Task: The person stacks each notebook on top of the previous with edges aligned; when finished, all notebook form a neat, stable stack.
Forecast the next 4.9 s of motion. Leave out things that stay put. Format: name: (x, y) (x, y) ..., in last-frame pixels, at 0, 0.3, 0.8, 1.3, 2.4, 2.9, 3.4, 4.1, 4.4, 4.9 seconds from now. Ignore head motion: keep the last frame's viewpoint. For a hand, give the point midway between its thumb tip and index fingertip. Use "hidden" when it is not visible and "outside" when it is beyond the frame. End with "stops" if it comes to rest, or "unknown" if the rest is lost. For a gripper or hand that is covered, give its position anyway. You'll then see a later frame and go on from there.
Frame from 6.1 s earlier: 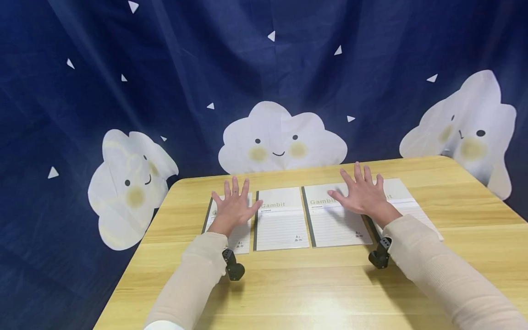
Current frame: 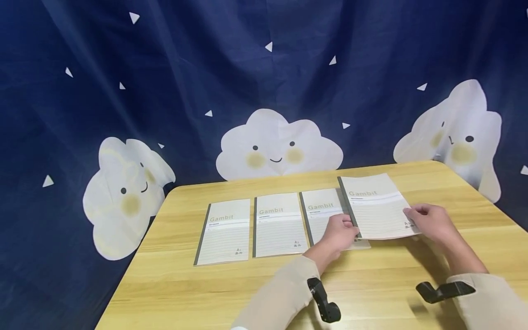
white Gambit notebook with dark spine: (378, 206) (361, 206) (339, 210) (310, 213) (281, 222) stops
left hand: (358, 227) (340, 228) (314, 231) (284, 235) (256, 248) (259, 248) (261, 249) (263, 255) stops
right hand: (406, 210) (388, 211) (362, 220) (333, 227) (302, 234) (302, 236) stops

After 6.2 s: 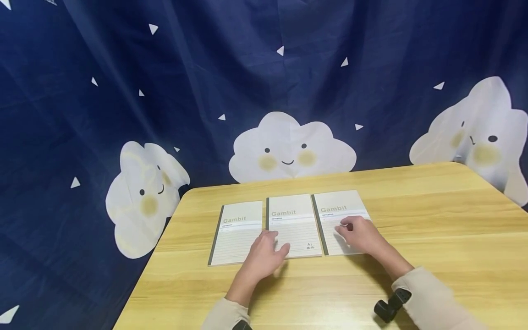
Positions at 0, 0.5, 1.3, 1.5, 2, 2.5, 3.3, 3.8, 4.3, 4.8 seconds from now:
left hand: (281, 240) (318, 246) (338, 241) (338, 242) (338, 239) (339, 237) (336, 231) (337, 234) (335, 241) (333, 239)
right hand: (338, 228) (357, 225) (374, 225) (376, 225) (377, 224) (381, 222) (382, 224) stops

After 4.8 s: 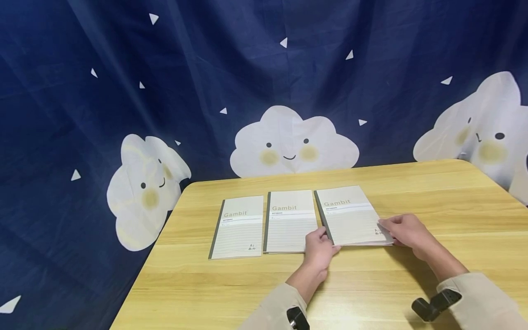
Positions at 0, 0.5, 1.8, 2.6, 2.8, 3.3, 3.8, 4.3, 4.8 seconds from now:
white Gambit notebook with dark spine: (351, 215) (351, 214) (336, 213) (315, 215) (309, 216) (298, 217) (293, 219) stops
left hand: (334, 236) (329, 233) (309, 235) (286, 236) (280, 236) (269, 236) (267, 240) (264, 245) (263, 246)
right hand: (383, 224) (381, 229) (363, 230) (340, 232) (333, 232) (320, 234) (315, 236) stops

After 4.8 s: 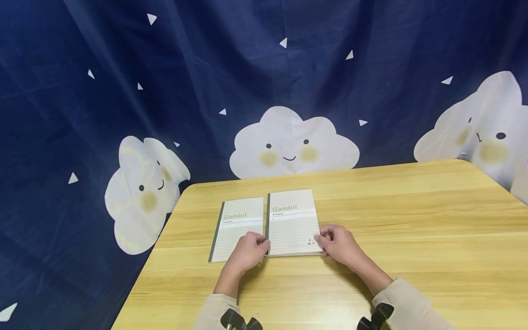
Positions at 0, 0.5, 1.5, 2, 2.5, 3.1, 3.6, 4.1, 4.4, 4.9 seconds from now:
left hand: (264, 248) (264, 248) (215, 240) (214, 245) (212, 247) (212, 247) (208, 247) (208, 248) stops
right hand: (315, 239) (318, 238) (264, 250) (247, 242) (243, 238) (248, 241) (250, 238) (247, 239) (243, 240) (242, 241)

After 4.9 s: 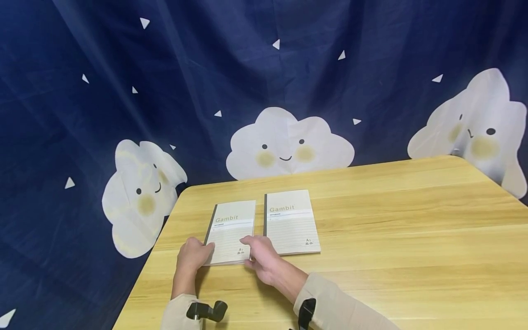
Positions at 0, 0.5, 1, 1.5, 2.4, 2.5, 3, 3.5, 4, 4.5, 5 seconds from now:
right hand: (240, 241) (245, 241) (245, 242) (241, 242) (240, 243) (240, 243) (242, 241) (238, 247) (239, 252) (239, 252) (242, 254)

